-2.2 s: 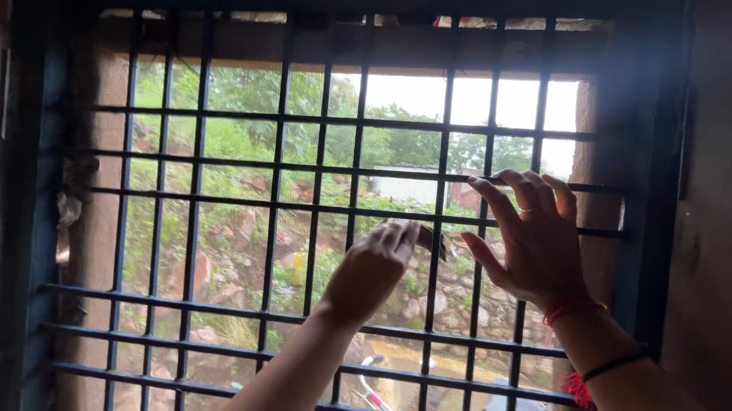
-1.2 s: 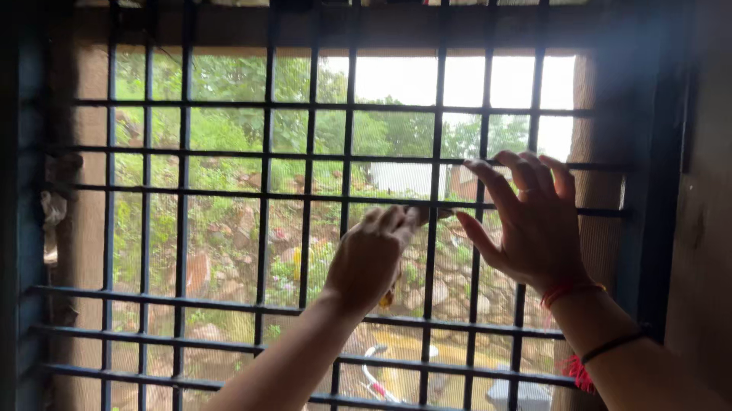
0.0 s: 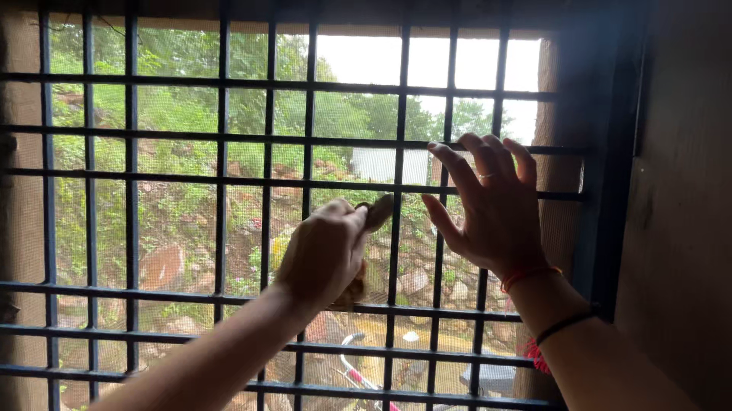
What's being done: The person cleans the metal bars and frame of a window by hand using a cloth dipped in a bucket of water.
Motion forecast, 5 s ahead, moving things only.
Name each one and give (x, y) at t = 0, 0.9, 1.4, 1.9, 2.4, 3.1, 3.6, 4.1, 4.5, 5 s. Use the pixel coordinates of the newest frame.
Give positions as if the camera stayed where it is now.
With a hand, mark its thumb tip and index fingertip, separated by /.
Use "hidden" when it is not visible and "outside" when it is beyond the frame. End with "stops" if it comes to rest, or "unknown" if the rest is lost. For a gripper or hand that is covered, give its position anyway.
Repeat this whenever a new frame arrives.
yellow-brown cleaning cloth: (364, 245) (376, 283) (363, 287) (457, 288) (426, 248) (381, 247) (349, 246) (338, 220) (365, 154) (382, 122)
left hand: (362, 225)/(355, 218) (379, 253)/(434, 216) (408, 262)/(455, 254) (405, 307)/(443, 284) (408, 296)/(452, 253) (387, 240)/(439, 243) (322, 250)/(349, 239) (295, 233)/(336, 198) (368, 153)/(374, 100) (335, 72)/(335, 66)
right hand: (426, 196)/(436, 148) (420, 198)/(432, 149) (420, 201)/(433, 150) (420, 199)/(433, 151) (419, 199)/(431, 150) (423, 204)/(431, 153) (429, 204)/(437, 153) (423, 213)/(431, 155) (383, 111)/(371, 102) (370, 96)/(370, 85)

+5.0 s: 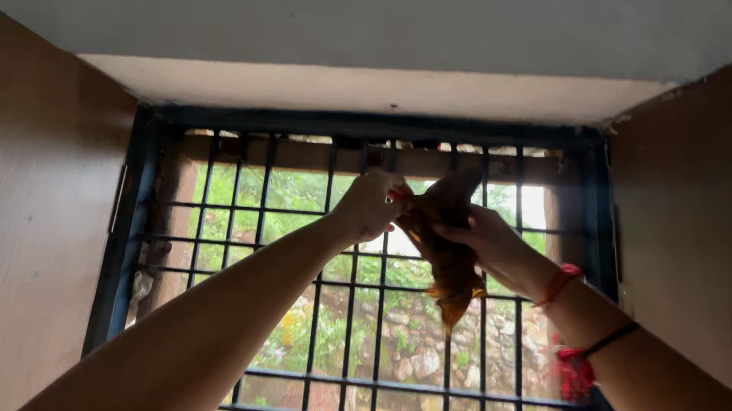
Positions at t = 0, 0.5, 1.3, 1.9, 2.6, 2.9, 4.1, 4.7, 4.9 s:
yellow-brown cleaning cloth: (444, 240) (494, 135) (426, 179) (439, 177) (449, 182) (469, 154) (449, 232) (465, 321) (435, 306)
left hand: (413, 207)/(411, 201) (379, 224)/(359, 170) (369, 218)/(355, 177) (346, 222)/(333, 163) (346, 213)/(332, 161) (349, 213)/(334, 162) (345, 213)/(329, 165) (346, 215)/(331, 170) (346, 217)/(331, 173)
right hand: (438, 226)/(434, 214) (479, 167)/(483, 134) (425, 219)/(422, 181) (454, 229)/(440, 190) (473, 210)/(467, 200) (482, 194)/(477, 162) (433, 253)/(453, 262) (445, 312)/(453, 283) (430, 325)/(434, 287)

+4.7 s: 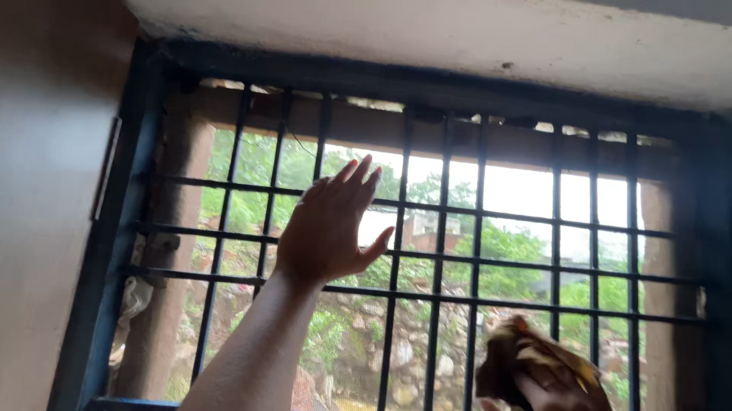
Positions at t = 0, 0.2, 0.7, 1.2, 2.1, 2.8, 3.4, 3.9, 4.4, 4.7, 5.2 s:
yellow-brown cleaning cloth: (526, 360) (488, 341) (472, 262) (453, 290) (426, 291) (419, 266) (450, 303) (421, 366) (322, 309) (330, 259) (313, 271)
left hand: (389, 224)/(371, 165) (388, 227)/(370, 169) (386, 228)/(369, 173) (384, 227)/(367, 174) (374, 226)/(361, 180) (366, 229)/(354, 188) (358, 240)/(351, 182) (303, 290)/(311, 228) (298, 298)/(301, 236) (288, 296)/(292, 238) (274, 298)/(275, 234)
right hand: (499, 348)/(507, 310) (482, 365)/(486, 316) (447, 271)/(447, 264) (442, 343)/(413, 310) (419, 332)/(394, 324) (400, 284)/(390, 268) (443, 336)/(419, 317) outside/(389, 394) (286, 337)/(296, 297) (287, 274)/(300, 239) (277, 286)/(276, 262)

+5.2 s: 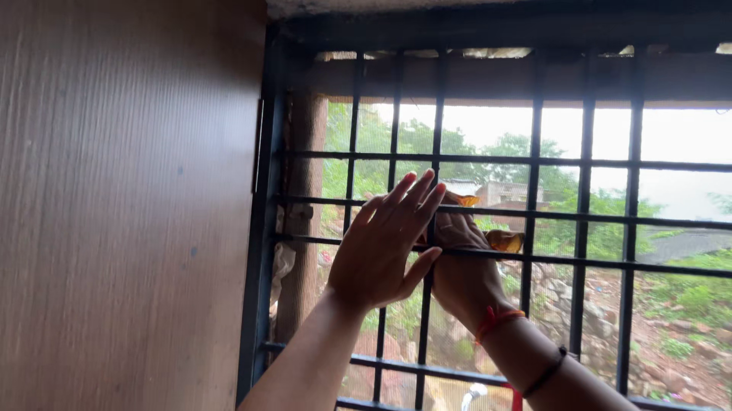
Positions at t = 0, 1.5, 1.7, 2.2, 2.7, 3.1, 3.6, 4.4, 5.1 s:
yellow-brown cleaning cloth: (463, 223) hidden (328, 293) (341, 250) (353, 254) (417, 329) (424, 349) (436, 353) (560, 256)
left hand: (437, 248)/(438, 184) (463, 276)/(453, 192) (463, 279)/(450, 190) (466, 275)/(454, 190) (468, 276)/(449, 186) (473, 277)/(455, 190) (475, 277)/(455, 193) (467, 272)/(449, 192) (462, 253)/(449, 182)
right hand: (426, 238)/(424, 214) (394, 231)/(403, 214) (389, 255)/(397, 241) (368, 296)/(374, 292) (400, 301)/(407, 311) (413, 321)/(407, 313) (431, 344)/(394, 333) (453, 363)/(408, 344) (547, 289)/(525, 254)

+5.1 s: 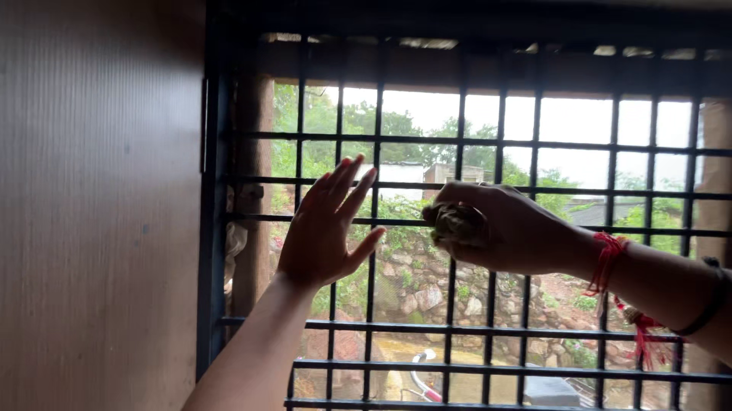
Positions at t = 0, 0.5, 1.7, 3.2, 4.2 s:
yellow-brown cleaning cloth: (457, 225) (489, 269) (480, 256) (401, 236) (381, 190)
left hand: (384, 227)/(370, 168) (468, 255)/(461, 242) (512, 260)/(468, 221) (436, 228)/(417, 184) (416, 207)/(389, 177)
right hand: (447, 251)/(433, 225) (483, 249)/(458, 235) (447, 185)/(427, 188) (527, 177)/(530, 116) (515, 177)/(529, 119)

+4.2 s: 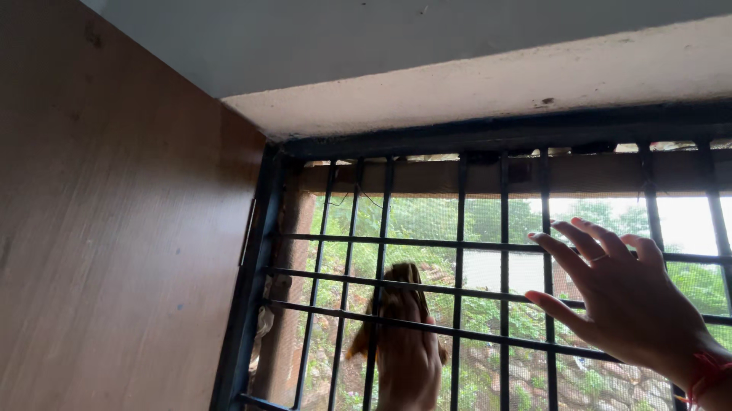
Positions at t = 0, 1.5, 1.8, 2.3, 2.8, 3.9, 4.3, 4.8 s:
yellow-brown cleaning cloth: (397, 303) (350, 257) (345, 247) (335, 267) (340, 258) (338, 265) (382, 287) (435, 287)
left hand: (433, 323)/(406, 290) (387, 260)/(365, 251) (388, 250)/(352, 230) (372, 275)/(338, 258) (373, 260)/(329, 251) (378, 273)/(346, 259) (404, 310)/(395, 280) (454, 322)/(471, 290)

